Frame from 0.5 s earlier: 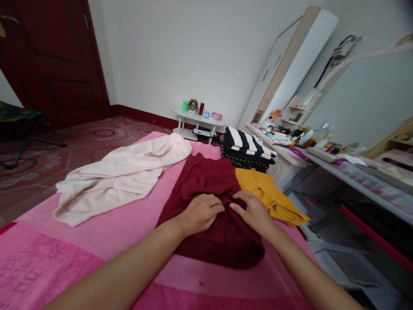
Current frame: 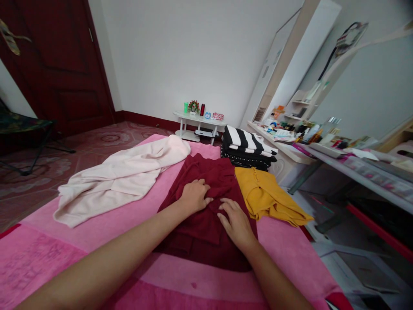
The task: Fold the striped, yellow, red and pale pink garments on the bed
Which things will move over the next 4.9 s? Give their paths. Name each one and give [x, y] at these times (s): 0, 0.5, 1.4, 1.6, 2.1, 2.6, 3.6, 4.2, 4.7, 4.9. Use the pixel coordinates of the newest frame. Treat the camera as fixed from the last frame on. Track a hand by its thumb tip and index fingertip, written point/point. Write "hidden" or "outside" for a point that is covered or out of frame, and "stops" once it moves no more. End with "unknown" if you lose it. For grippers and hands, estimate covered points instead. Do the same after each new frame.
dark red zip-neck top: [208, 214] [202, 212] [203, 212] [206, 211] [223, 210] [222, 215] [224, 214] [215, 219] [222, 217] [219, 215]
right hand: [222, 214]/[219, 212] [227, 217]/[224, 215] [227, 213]/[226, 213] [241, 202]/[240, 203] [278, 197]/[280, 196] [253, 205]/[250, 205] [248, 168]/[247, 167] [206, 205]/[208, 184] [273, 162]/[275, 158] [255, 180]/[257, 174]

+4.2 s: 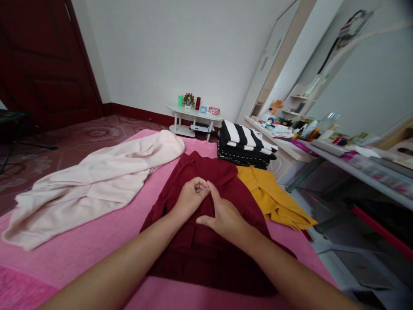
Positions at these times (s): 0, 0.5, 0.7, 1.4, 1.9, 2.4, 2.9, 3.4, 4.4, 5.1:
dark red zip-neck top: [212, 231] [219, 224] [216, 222] [214, 213] [187, 221] [185, 230] [181, 231] [185, 237] [190, 232] [187, 238]
left hand: [209, 188]/[209, 188] [181, 183]/[181, 176] [180, 182]/[179, 174] [189, 167]/[196, 157] [155, 168]/[162, 156] [103, 287]/[128, 261] [86, 268]/[120, 256] unknown
right hand: [201, 214]/[203, 189] [276, 162]/[277, 157] [255, 182]/[257, 175] [209, 250]/[195, 240] [152, 298]/[143, 266] outside/[244, 283] [267, 288]/[247, 284] outside [235, 159]/[240, 163] [304, 173]/[306, 172]

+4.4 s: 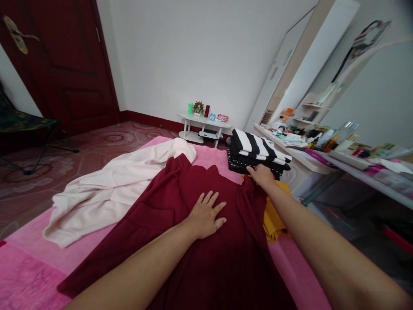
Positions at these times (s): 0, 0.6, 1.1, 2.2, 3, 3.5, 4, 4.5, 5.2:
dark red zip-neck top: [203, 241] [201, 248] [208, 254] [202, 243] [199, 259] [186, 253] [184, 241] [183, 233] [185, 243]
left hand: [227, 220]/[226, 203] [227, 220]/[226, 203] [228, 215]/[231, 203] [255, 285]/[240, 241] [197, 167]/[196, 168] [195, 146]/[194, 147] unknown
right hand: [248, 168]/[253, 172] [325, 187]/[327, 186] unknown

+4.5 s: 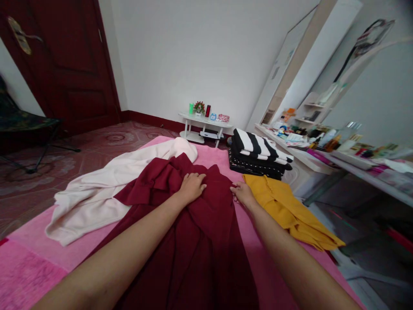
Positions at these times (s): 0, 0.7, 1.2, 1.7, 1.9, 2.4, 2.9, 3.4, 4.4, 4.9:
dark red zip-neck top: [184, 232] [186, 243] [181, 250] [177, 253] [174, 254] [181, 241] [182, 239] [184, 237] [174, 246] [176, 241]
left hand: [205, 185]/[207, 179] [196, 181]/[198, 179] [210, 212]/[216, 203] [203, 217]/[215, 221] [197, 227]/[206, 232] [208, 185]/[213, 178] [203, 180]/[204, 179] [201, 182]/[203, 180] [152, 179]/[147, 167] unknown
right hand: [231, 187]/[230, 185] [222, 192]/[226, 181] outside outside outside [214, 239]/[217, 243] [213, 232]/[218, 241] [214, 188]/[219, 179] [206, 205]/[210, 192] [215, 199]/[212, 194]

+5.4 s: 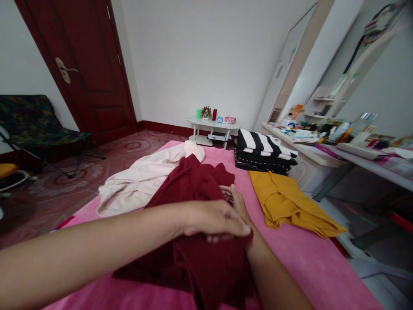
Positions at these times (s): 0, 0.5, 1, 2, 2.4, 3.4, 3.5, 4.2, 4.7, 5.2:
dark red zip-neck top: [194, 228] [193, 227] [197, 225] [194, 225] [190, 216] [189, 222] [189, 222] [192, 232] [204, 207] [203, 201]
left hand: [252, 230]/[247, 243] [203, 192]/[200, 188] [209, 204]/[213, 198] [192, 193]/[195, 188] [187, 275]/[209, 268] [154, 201]/[166, 200] [146, 201]/[160, 197] [142, 267]/[158, 259] [180, 183]/[178, 183] [180, 173]/[179, 178]
right hand: [233, 185]/[220, 188] [225, 193]/[222, 185] [217, 181]/[215, 177] [225, 196]/[220, 186] [246, 290]/[219, 281] [236, 254]/[214, 241] [242, 257]/[219, 245] [238, 268]/[226, 257] [237, 194]/[236, 193] [235, 180]/[233, 184]

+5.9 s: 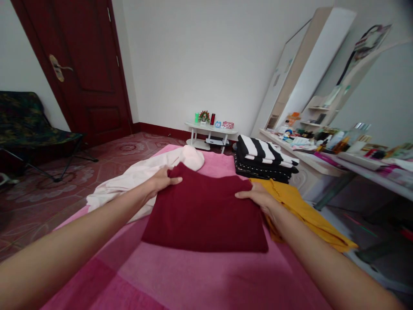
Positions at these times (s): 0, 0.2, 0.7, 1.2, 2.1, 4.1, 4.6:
dark red zip-neck top: [206, 211] [224, 156] [215, 222] [214, 219] [215, 221] hidden hidden
left hand: [186, 178]/[182, 176] [185, 152]/[181, 134] [153, 236]/[176, 237] [198, 236]/[200, 212] [169, 211]/[161, 218] unknown

